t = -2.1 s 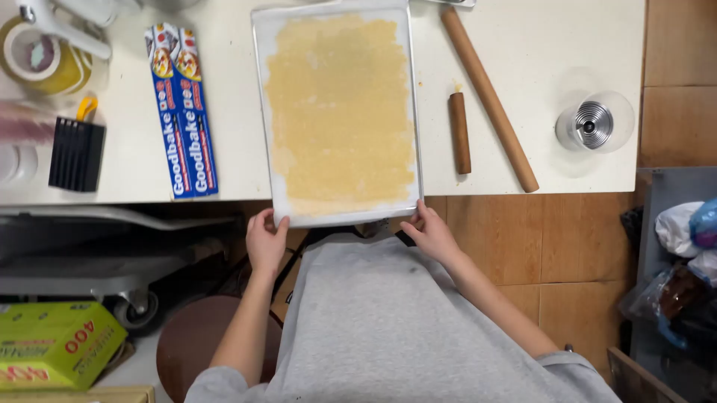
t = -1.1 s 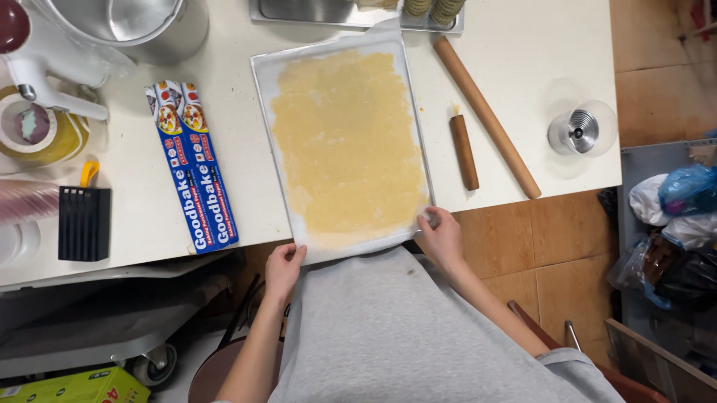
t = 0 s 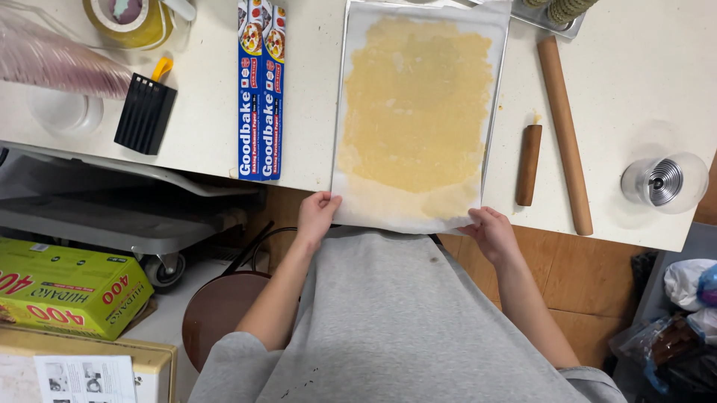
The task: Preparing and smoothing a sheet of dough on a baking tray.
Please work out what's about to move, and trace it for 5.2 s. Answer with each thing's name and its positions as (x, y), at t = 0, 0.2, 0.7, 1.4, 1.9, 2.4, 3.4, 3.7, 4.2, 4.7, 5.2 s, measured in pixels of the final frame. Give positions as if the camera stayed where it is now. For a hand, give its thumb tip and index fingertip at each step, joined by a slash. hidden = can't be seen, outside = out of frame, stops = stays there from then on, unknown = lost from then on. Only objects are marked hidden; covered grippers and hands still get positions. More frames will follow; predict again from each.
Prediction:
yellow dough sheet with parchment paper: (417, 118) (421, 116) (418, 119) (419, 118) (418, 126) (420, 120) (417, 118) (413, 126) stops
left hand: (339, 197)/(338, 198) (341, 185)/(341, 185) (337, 209)/(325, 198) (338, 213)/(333, 203) (339, 217)/(336, 205) (367, 227)/(368, 217) (339, 201)/(338, 195) (339, 201)/(331, 197) (349, 187)/(327, 164) (345, 199)/(349, 172) (330, 194)/(351, 185)
right hand: (472, 208)/(474, 216) (478, 201)/(473, 204) (469, 200)/(458, 202) (467, 201)/(460, 200) (477, 210)/(450, 201) (443, 206)/(438, 202) (454, 204)/(451, 201) (466, 208)/(463, 207) (456, 190)/(456, 190) (466, 204)/(486, 168) (477, 207)/(461, 193)

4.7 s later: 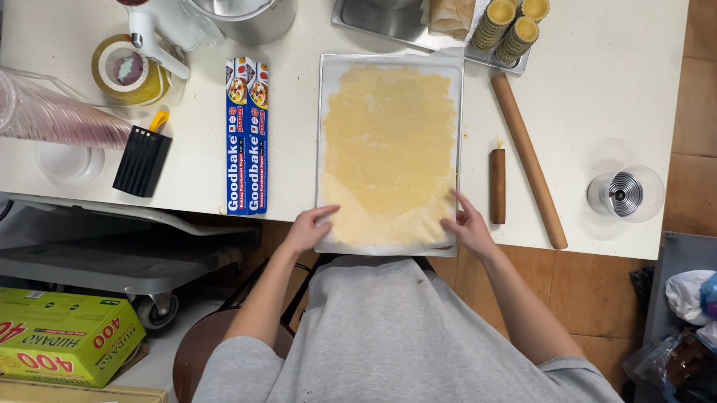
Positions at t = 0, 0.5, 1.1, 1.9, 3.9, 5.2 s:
yellow dough sheet with parchment paper: (389, 156) (390, 158) (400, 145) outside hidden (386, 136)
left hand: (332, 226)/(335, 200) (318, 222)/(337, 212) (336, 179)/(347, 175) outside unknown
right hand: (446, 223)/(461, 189) (457, 226)/(441, 213) (467, 197)/(460, 184) outside unknown

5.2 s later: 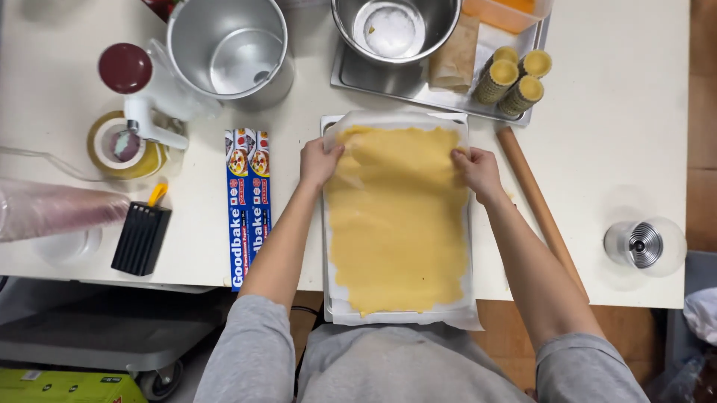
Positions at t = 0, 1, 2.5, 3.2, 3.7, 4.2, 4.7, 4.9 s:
left hand: (341, 145)/(336, 144) (380, 175)/(357, 147) (413, 315)/(413, 310) (389, 250)/(383, 217) (375, 250)/(372, 237) (389, 214)/(389, 186) (384, 194)/(383, 167) (383, 191)/(383, 165)
right hand: (453, 151)/(450, 159) (393, 176)/(412, 143) (422, 248)/(423, 218) (404, 270)/(395, 240) (414, 222)/(422, 194) (409, 312)/(395, 275) (379, 261)/(383, 220) (395, 318)/(377, 277)

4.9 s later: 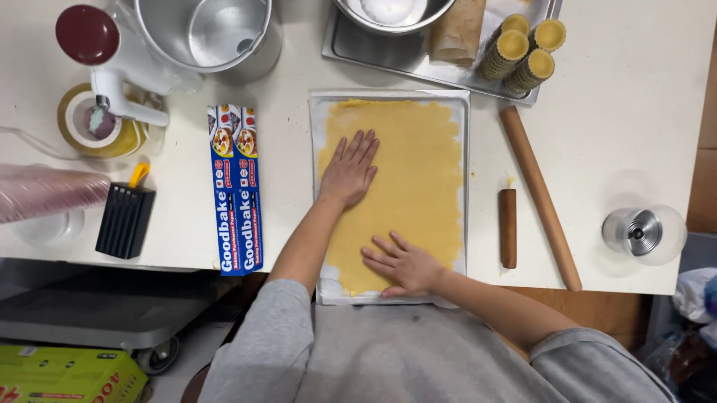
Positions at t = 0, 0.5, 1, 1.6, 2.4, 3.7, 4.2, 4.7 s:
left hand: (374, 168)/(375, 140) (370, 168)/(382, 146) (371, 165)/(385, 143) (383, 190)/(382, 159) (379, 266)/(383, 245) (383, 161)/(372, 128) (383, 136)/(374, 103) (379, 139)/(376, 107)
right hand: (381, 297)/(366, 257) (371, 307)/(351, 255) (387, 290)/(377, 240) (394, 279)/(392, 233) (406, 283)/(400, 238) (398, 250)/(410, 216) stops

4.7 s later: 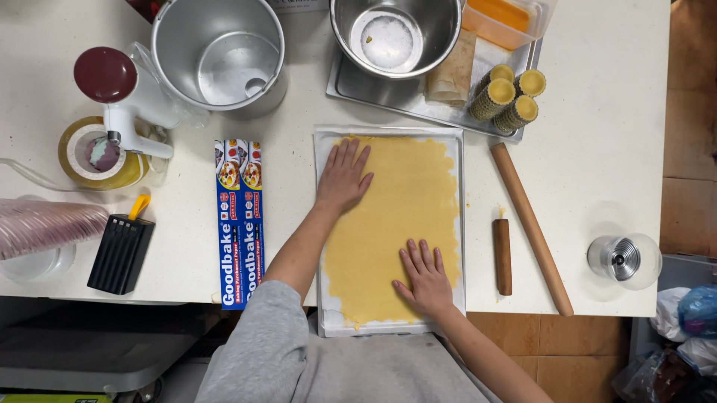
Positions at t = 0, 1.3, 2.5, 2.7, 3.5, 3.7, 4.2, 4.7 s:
yellow dough sheet with parchment paper: (391, 231) (391, 231) (388, 219) (390, 218) (370, 206) (367, 210) (363, 215) (370, 221)
left hand: (371, 175)/(367, 145) (385, 213)/(379, 178) (315, 283)/(301, 279) (318, 292)/(306, 290) (311, 301)/(311, 311) (310, 304)/(308, 315) (304, 311)/(300, 322) (297, 292)/(287, 294)
right hand: (395, 281)/(404, 248) (393, 281)/(403, 249) (450, 282)/(457, 272) (447, 286)/(454, 282) (439, 299)/(449, 290) (441, 301)/(450, 294) (440, 310)/(447, 303) (445, 294)/(452, 294)

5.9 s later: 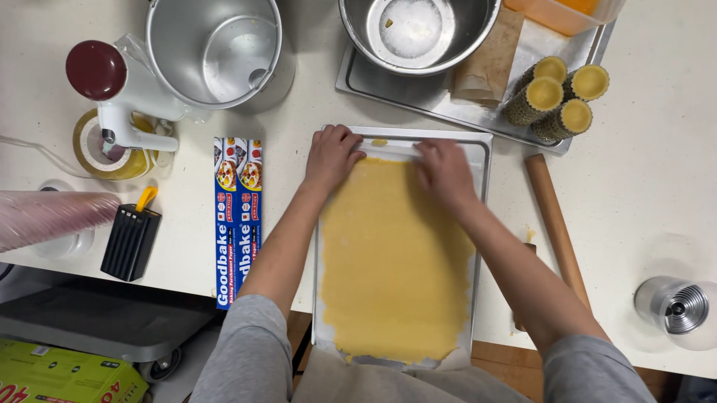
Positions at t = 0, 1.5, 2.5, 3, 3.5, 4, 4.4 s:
left hand: (362, 154)/(359, 142) (378, 191)/(380, 158) (378, 201)/(370, 166) (378, 199)/(368, 163) (379, 198)/(372, 166) (382, 204)/(381, 171) (387, 212)/(388, 176)
right hand: (418, 167)/(414, 151) (380, 200)/(389, 160) (375, 215)/(376, 177) (376, 210)/(395, 169) (387, 207)/(409, 169) (386, 212)/(399, 175) (385, 216)/(393, 176)

